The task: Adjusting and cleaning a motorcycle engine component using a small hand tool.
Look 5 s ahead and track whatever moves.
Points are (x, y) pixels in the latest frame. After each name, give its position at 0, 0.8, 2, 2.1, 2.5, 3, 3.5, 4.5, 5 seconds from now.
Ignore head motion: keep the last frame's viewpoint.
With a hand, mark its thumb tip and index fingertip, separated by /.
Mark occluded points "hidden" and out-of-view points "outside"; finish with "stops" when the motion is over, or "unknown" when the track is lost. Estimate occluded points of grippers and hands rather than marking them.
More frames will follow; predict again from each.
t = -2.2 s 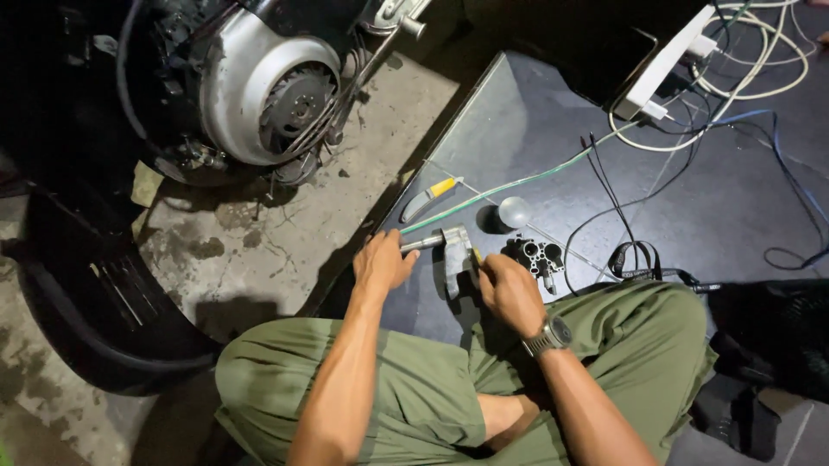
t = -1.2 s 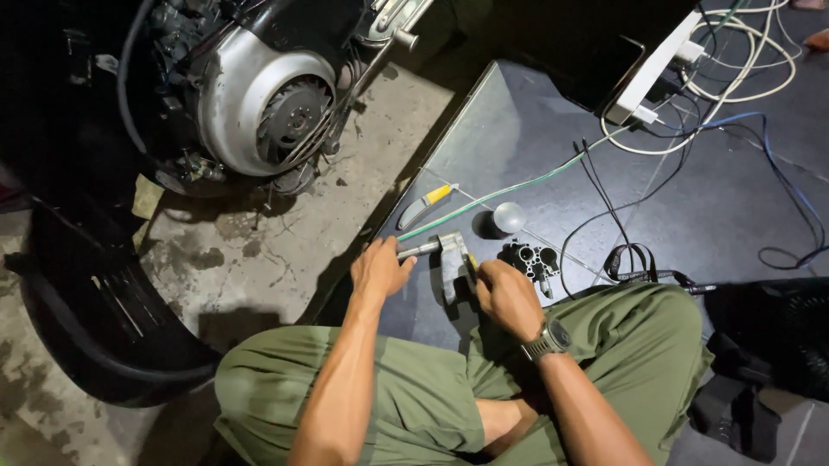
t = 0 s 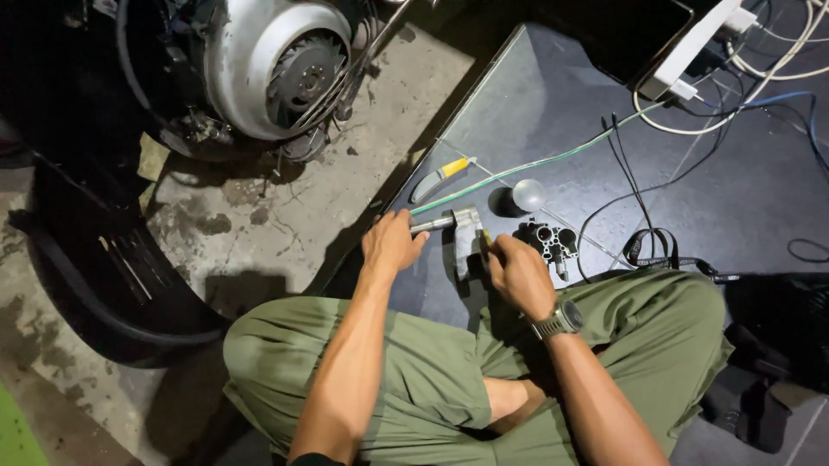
yellow-handled small hand tool: (487, 238) (488, 246) (492, 234) (492, 240) (489, 244) (486, 234) (490, 247) (489, 249) (486, 265)
right hand: (492, 260)/(493, 255) (494, 263)/(498, 261) (499, 256)/(498, 251) (500, 267)/(500, 261) (499, 268)/(500, 266) (496, 256)/(493, 253) (501, 270)/(497, 267) (495, 273)/(498, 271) (495, 291)/(503, 291)

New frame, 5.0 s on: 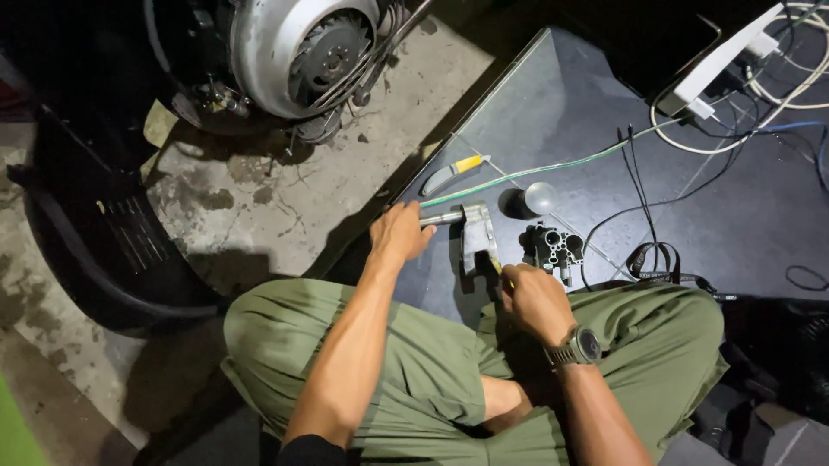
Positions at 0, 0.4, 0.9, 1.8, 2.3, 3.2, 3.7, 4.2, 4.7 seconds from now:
yellow-handled small hand tool: (496, 264) (499, 260) (499, 244) (501, 257) (495, 247) (497, 250) (503, 245) stops
right hand: (503, 290)/(511, 291) (507, 282)/(512, 285) (505, 266)/(510, 270) (509, 276)/(512, 280) (501, 271)/(505, 269) (505, 272)/(505, 266) (514, 262)/(509, 255) stops

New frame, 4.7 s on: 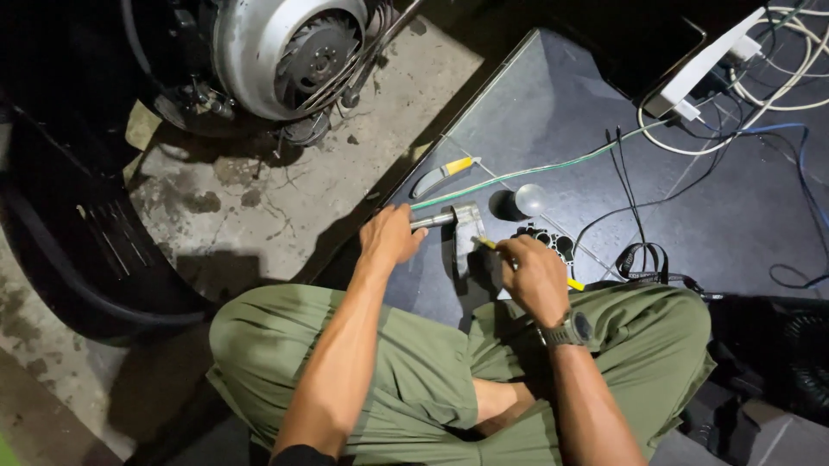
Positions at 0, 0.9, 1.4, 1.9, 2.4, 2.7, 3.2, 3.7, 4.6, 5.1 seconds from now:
yellow-handled small hand tool: (488, 243) (469, 249) (473, 245) (475, 240) (479, 234) (455, 246) (459, 241) (471, 230) (448, 240) (447, 242)
right hand: (503, 262)/(498, 255) (484, 263)/(481, 261) (484, 262)/(487, 260) (488, 260)/(486, 253) (491, 252)/(489, 244) (468, 263)/(465, 256) (474, 259)/(468, 250) (483, 259)/(474, 236) (464, 270)/(454, 254) (466, 270)/(455, 253)

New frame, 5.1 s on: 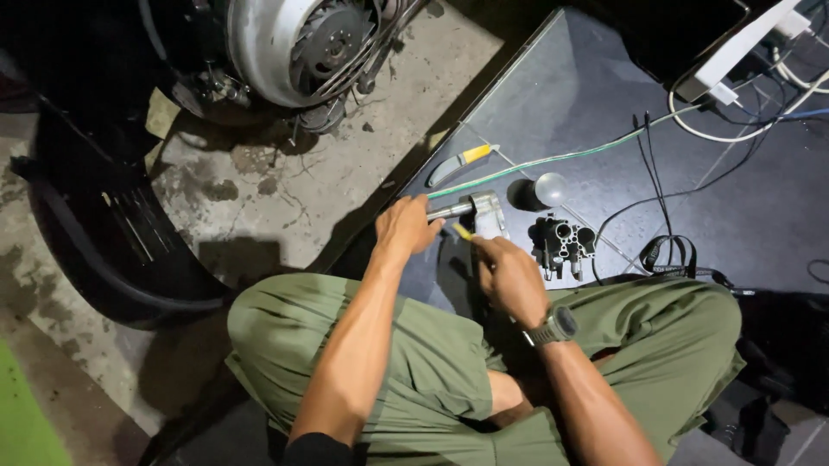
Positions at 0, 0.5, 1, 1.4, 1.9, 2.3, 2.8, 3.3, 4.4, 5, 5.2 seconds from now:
yellow-handled small hand tool: (465, 233) (464, 234) (457, 240) (474, 226) (497, 221) (505, 213) (498, 218) (498, 216) (513, 210) (496, 219) (461, 234)
right hand: (483, 262)/(472, 244) (485, 263)/(470, 245) (478, 270)/(466, 247) (493, 263)/(484, 244) (513, 254)/(504, 230) (521, 244)/(509, 222) (513, 249)/(503, 225) (513, 248)/(503, 224) (522, 241)/(516, 220) (508, 247)/(500, 229) (479, 263)/(466, 245)

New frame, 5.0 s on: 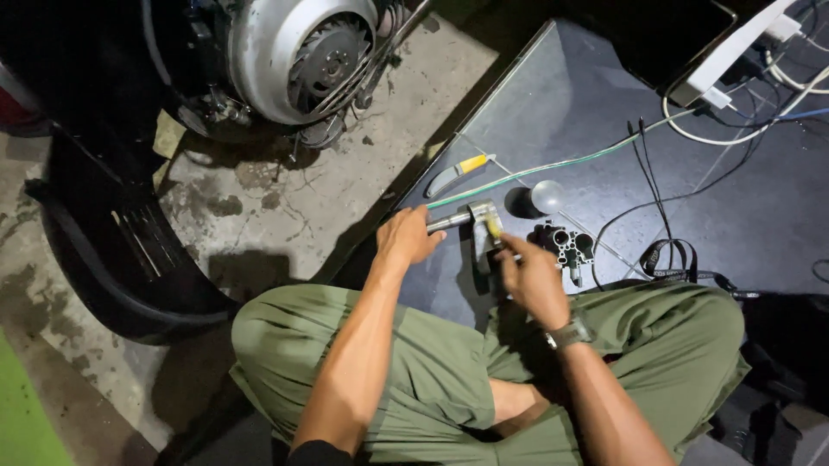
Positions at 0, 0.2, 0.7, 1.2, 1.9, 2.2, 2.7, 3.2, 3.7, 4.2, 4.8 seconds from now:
yellow-handled small hand tool: (495, 230) (460, 246) (457, 249) (463, 249) (496, 227) (464, 248) (462, 258) (464, 252) (462, 253) (463, 254) (488, 240)
right hand: (507, 258)/(499, 240) (479, 274)/(466, 257) (477, 277)/(462, 260) (480, 274)/(468, 259) (508, 258)/(502, 235) (481, 274)/(470, 258) (479, 280)/(468, 265) (482, 278)/(470, 260) (479, 280)/(472, 264) (483, 280)/(469, 261) (510, 267)/(498, 251)

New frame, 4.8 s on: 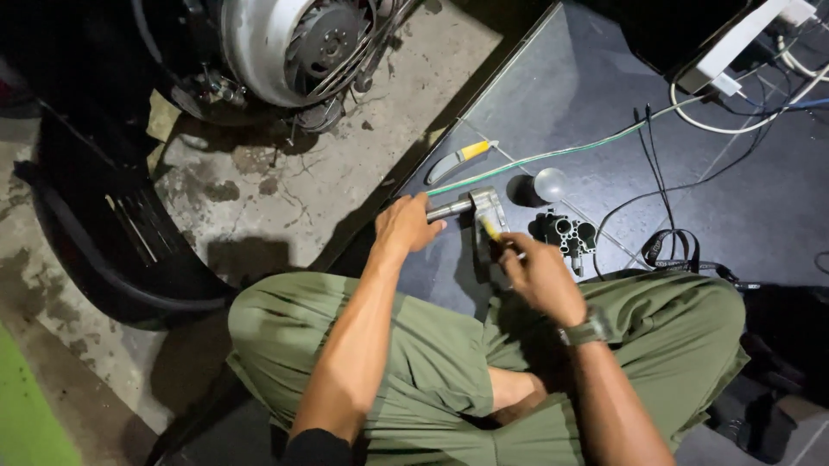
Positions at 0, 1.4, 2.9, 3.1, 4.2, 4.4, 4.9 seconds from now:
yellow-handled small hand tool: (491, 230) (467, 241) (487, 231) (485, 231) (491, 234) stops
right hand: (514, 258)/(501, 241) (490, 268)/(476, 252) (513, 257)/(499, 239) (510, 255)/(497, 242) (517, 260)/(503, 244) stops

